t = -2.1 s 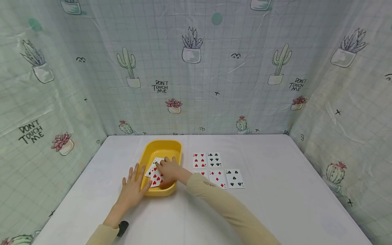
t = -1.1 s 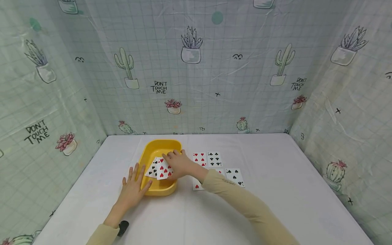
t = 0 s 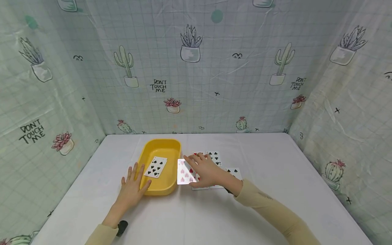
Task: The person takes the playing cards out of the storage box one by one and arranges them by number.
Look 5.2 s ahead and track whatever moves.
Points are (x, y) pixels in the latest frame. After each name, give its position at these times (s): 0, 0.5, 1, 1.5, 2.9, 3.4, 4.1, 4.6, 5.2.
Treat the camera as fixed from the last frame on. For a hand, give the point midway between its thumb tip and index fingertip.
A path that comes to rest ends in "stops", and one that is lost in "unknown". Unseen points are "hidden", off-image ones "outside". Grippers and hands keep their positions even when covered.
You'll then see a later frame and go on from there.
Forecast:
seven of hearts card: (187, 171) (198, 183) (203, 199) (204, 207) stops
right hand: (185, 171) (195, 183) (202, 198) (201, 207) (200, 206) (197, 199) (181, 183) (169, 174) (162, 169)

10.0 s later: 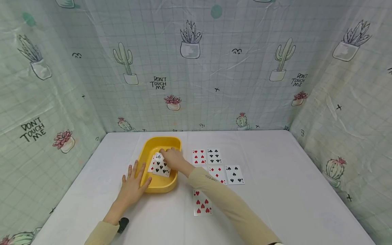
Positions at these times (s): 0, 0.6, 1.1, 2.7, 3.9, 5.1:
seven of spades card: (161, 165) (162, 165) (164, 164) (167, 157) (203, 165) (221, 193)
right hand: (160, 157) (161, 155) (163, 153) (166, 156) (205, 166) (225, 192)

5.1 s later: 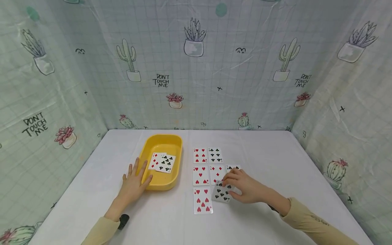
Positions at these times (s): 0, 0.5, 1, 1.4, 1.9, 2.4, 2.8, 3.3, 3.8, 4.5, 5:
seven of spades card: (222, 192) (223, 198) (222, 198) (221, 201) stops
right hand: (226, 191) (226, 194) (223, 194) (222, 200) (221, 205) (222, 204) (220, 201) (214, 184) (201, 172) (178, 161) (166, 160)

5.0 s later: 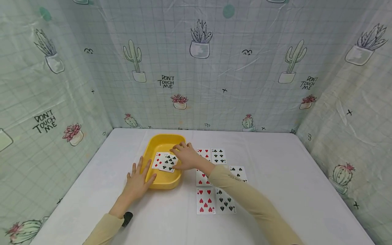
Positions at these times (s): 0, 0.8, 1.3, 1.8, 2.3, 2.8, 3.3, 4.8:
seven of clubs card: (169, 163) (168, 163) (168, 163) (167, 164) (167, 160) (170, 157) (178, 160) (221, 184)
right hand: (170, 159) (165, 163) (165, 164) (165, 164) (164, 160) (168, 157) (175, 161) (218, 186)

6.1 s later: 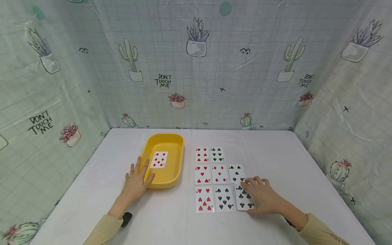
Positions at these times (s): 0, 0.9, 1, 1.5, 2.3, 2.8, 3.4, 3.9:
right hand: (243, 198) (241, 198) (240, 198) (240, 196) (221, 178) (207, 169) (181, 157) (166, 156)

